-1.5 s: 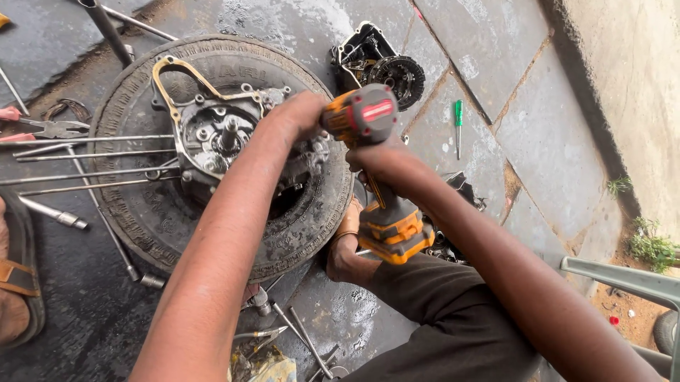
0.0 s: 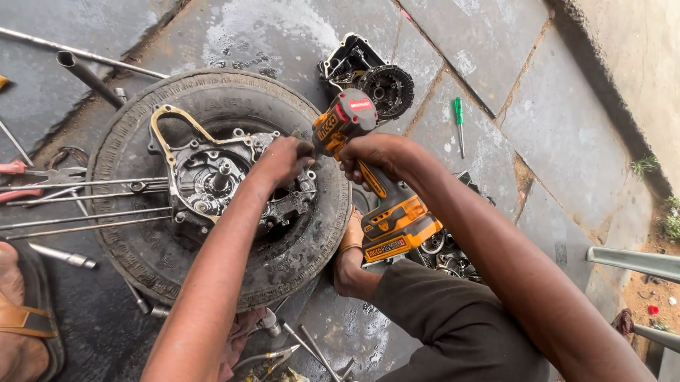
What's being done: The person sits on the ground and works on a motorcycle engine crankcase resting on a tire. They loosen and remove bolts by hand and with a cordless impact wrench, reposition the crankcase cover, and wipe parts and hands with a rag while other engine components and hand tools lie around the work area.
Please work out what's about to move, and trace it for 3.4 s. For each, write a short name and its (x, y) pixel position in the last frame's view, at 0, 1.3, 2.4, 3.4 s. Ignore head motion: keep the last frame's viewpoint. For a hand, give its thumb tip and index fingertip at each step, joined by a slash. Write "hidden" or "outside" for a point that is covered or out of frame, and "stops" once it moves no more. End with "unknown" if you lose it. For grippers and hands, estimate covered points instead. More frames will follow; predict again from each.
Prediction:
orange cordless impact wrench: (372, 175) (372, 182) (370, 180) (365, 163)
metal engine crankcase with long studs: (225, 183) (232, 193) (239, 191) (239, 191)
left hand: (314, 163)/(316, 158) (184, 142)/(141, 138) (261, 144)/(248, 126) (296, 144)/(297, 138)
right hand: (343, 163)/(344, 167) (345, 171)/(342, 175) (346, 170)/(343, 175) (340, 148)/(337, 154)

